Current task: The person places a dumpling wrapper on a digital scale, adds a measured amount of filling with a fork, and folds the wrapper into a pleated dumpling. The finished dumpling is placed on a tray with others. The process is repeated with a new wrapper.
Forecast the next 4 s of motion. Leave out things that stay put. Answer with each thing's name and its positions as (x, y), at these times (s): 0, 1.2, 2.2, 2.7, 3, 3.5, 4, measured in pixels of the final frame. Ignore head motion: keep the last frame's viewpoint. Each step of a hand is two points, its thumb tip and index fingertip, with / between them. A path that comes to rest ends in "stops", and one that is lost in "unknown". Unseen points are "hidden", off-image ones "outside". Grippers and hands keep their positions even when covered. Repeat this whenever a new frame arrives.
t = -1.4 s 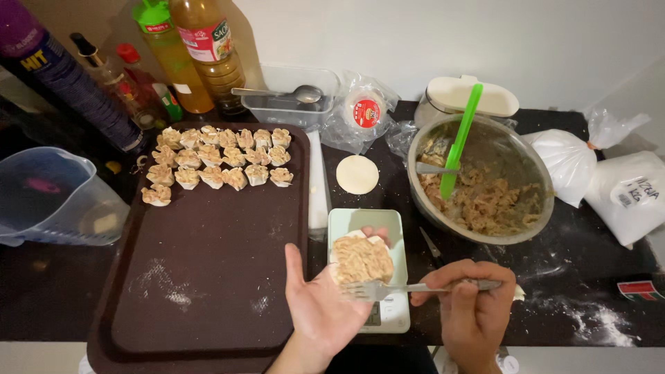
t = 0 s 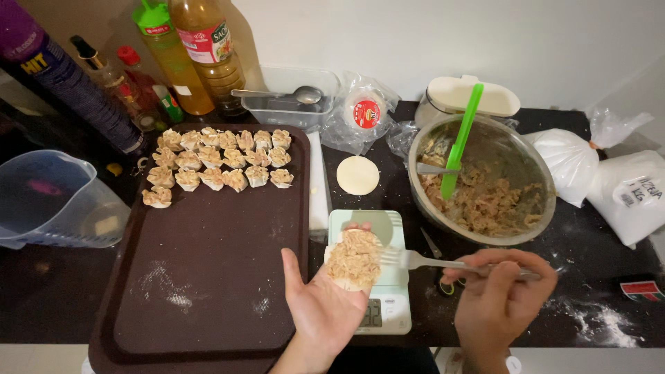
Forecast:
dumpling wrapper with meat filling: (354, 260) (344, 267) (344, 271) (347, 265) (344, 267) (337, 263) (335, 262)
metal fork: (454, 265) (435, 269) (445, 264) (421, 275) (408, 299) (414, 298) (433, 293)
left hand: (285, 247)/(355, 224) (285, 252)/(356, 232) (283, 259)/(349, 230) (289, 262)/(354, 230) (284, 255)/(347, 229) (282, 248)/(346, 228) (280, 246)/(343, 225)
right hand: (509, 259)/(511, 259) (479, 255)/(454, 261) (501, 254)/(508, 256) (465, 284)/(477, 271) (444, 311)/(452, 305) (453, 310)/(462, 302) (477, 309)/(494, 301)

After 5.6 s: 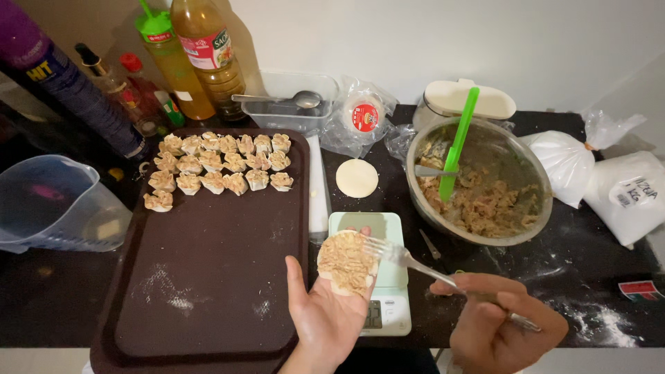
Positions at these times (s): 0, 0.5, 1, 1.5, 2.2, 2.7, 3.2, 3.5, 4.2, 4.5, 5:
dumpling wrapper with meat filling: (347, 263) (347, 263) (346, 259) (347, 248) (341, 250) (351, 258) (356, 263) (355, 266) (347, 273) (348, 274) (337, 267)
metal fork: (443, 277) (442, 292) (433, 265) (414, 304) (435, 303) (459, 272) (453, 253) (452, 254) (423, 267) (397, 287) (414, 296)
left hand: (288, 256)/(352, 230) (289, 258)/(355, 234) (285, 265)/(349, 231) (284, 264)/(349, 228) (275, 264)/(337, 227) (290, 259)/(355, 232) (290, 260)/(356, 237) (291, 259)/(358, 238) (281, 262)/(349, 231) (285, 260)/(344, 231) (272, 254)/(336, 227)
right hand: (493, 302)/(510, 293) (486, 299)/(491, 285) (481, 258)/(480, 257) (458, 324)/(469, 316) (497, 326)/(507, 323) (526, 285)/(539, 275) (495, 243)/(503, 245) (501, 241)/(503, 237) (470, 273)/(478, 261) (430, 297)/(434, 286) (455, 309)/(465, 298)

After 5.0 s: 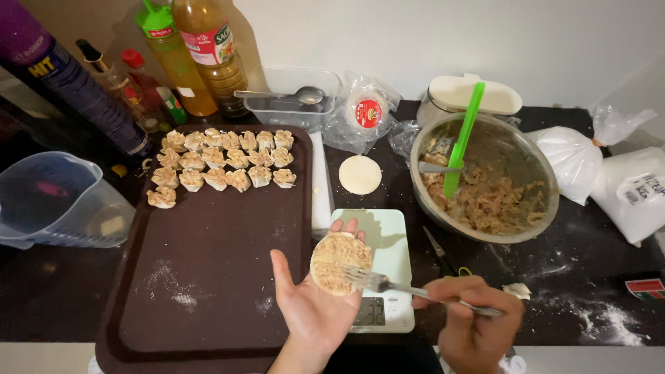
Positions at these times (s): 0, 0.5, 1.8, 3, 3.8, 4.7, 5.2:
dumpling wrapper with meat filling: (340, 263) (337, 261) (387, 269) (382, 279) (368, 276) (373, 282) (371, 283)
metal fork: (418, 292) (436, 299) hidden (510, 227) stops
left hand: (274, 250)/(339, 223) (269, 250)/(335, 220) (316, 241)/(383, 219) (327, 242)/(392, 230) (315, 247)/(376, 226) (329, 244)/(383, 232) (331, 240)/(394, 236)
right hand: (460, 306)/(470, 295) (490, 311)/(494, 300) (510, 222)/(525, 205) (399, 301)/(408, 274) (396, 312)/(390, 297) (387, 300)/(391, 293) (392, 293)/(395, 282)

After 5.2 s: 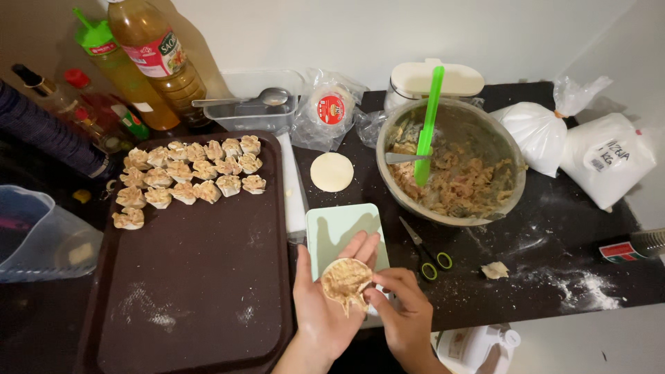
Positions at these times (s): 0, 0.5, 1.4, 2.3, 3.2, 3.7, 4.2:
dumpling wrapper with meat filling: (347, 283) (356, 281) (353, 282) (349, 296) (347, 287) (350, 297) (350, 289)
left hand: (302, 245)/(367, 233) (299, 252)/(358, 228) (301, 250)/(356, 228) (320, 241)/(381, 247) (299, 248)/(362, 232) (318, 244)/(380, 245) (312, 244)/(375, 241)
right hand: (370, 291)/(372, 279) (371, 295)/(374, 290) (366, 293)/(368, 287) (360, 301)/(360, 296) (376, 291)/(374, 280) (367, 303)/(363, 298) (370, 296)/(369, 279)

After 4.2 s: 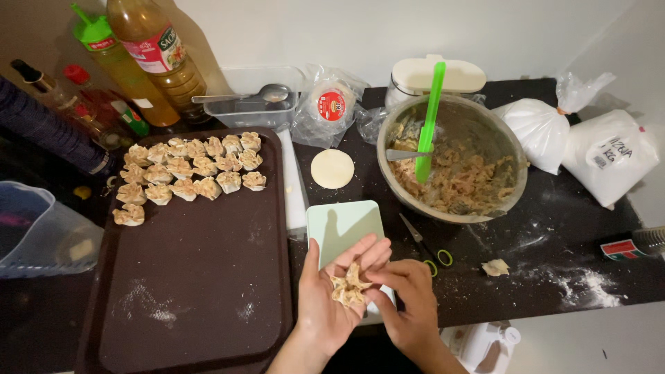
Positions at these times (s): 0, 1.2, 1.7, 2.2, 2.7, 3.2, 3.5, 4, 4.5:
dumpling wrapper with meat filling: (350, 286) (351, 295) (352, 297) (368, 284) (363, 296) (350, 294) (365, 296) (362, 292) (357, 294)
left hand: (313, 240)/(376, 237) (327, 241)/(385, 242) (330, 241)/(387, 251) (381, 304)/(372, 241) (405, 313)/(393, 259) (389, 289)/(387, 279) (408, 325)/(399, 264) (409, 304)/(392, 261) (397, 294)/(388, 260)
right hand: (371, 292)/(370, 276) (373, 291)/(368, 288) (368, 291)/(362, 290) (381, 284)/(377, 278) (372, 297)/(378, 289) (367, 304)/(362, 286) (380, 297)/(389, 270) (376, 310)/(374, 269) (375, 301)/(369, 263)

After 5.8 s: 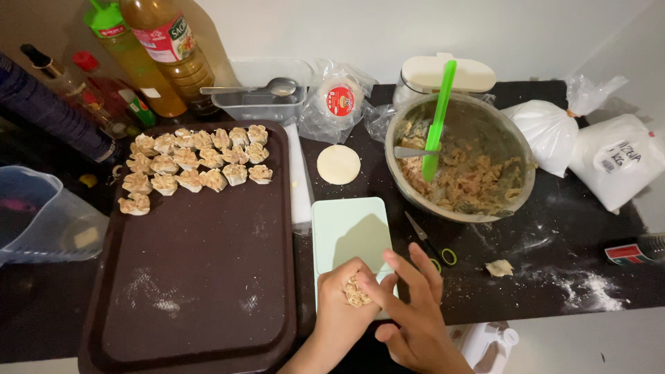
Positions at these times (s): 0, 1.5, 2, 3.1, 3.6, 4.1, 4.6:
dumpling wrapper with meat filling: (356, 291) (347, 290) (287, 291) (220, 307) (223, 295) (189, 282) (163, 233)
left hand: (393, 278)/(362, 294) (386, 277)/(356, 297) (327, 276)/(291, 302) (260, 282)/(219, 314) (254, 282)/(233, 291) (221, 297)/(165, 244) (160, 276)/(135, 252)
right hand: (385, 337)/(362, 278) (391, 342)/(353, 282) (314, 333)/(290, 282) (217, 350)/(203, 298) (210, 337)/(204, 279) (189, 294)/(165, 250) (164, 247)/(144, 212)

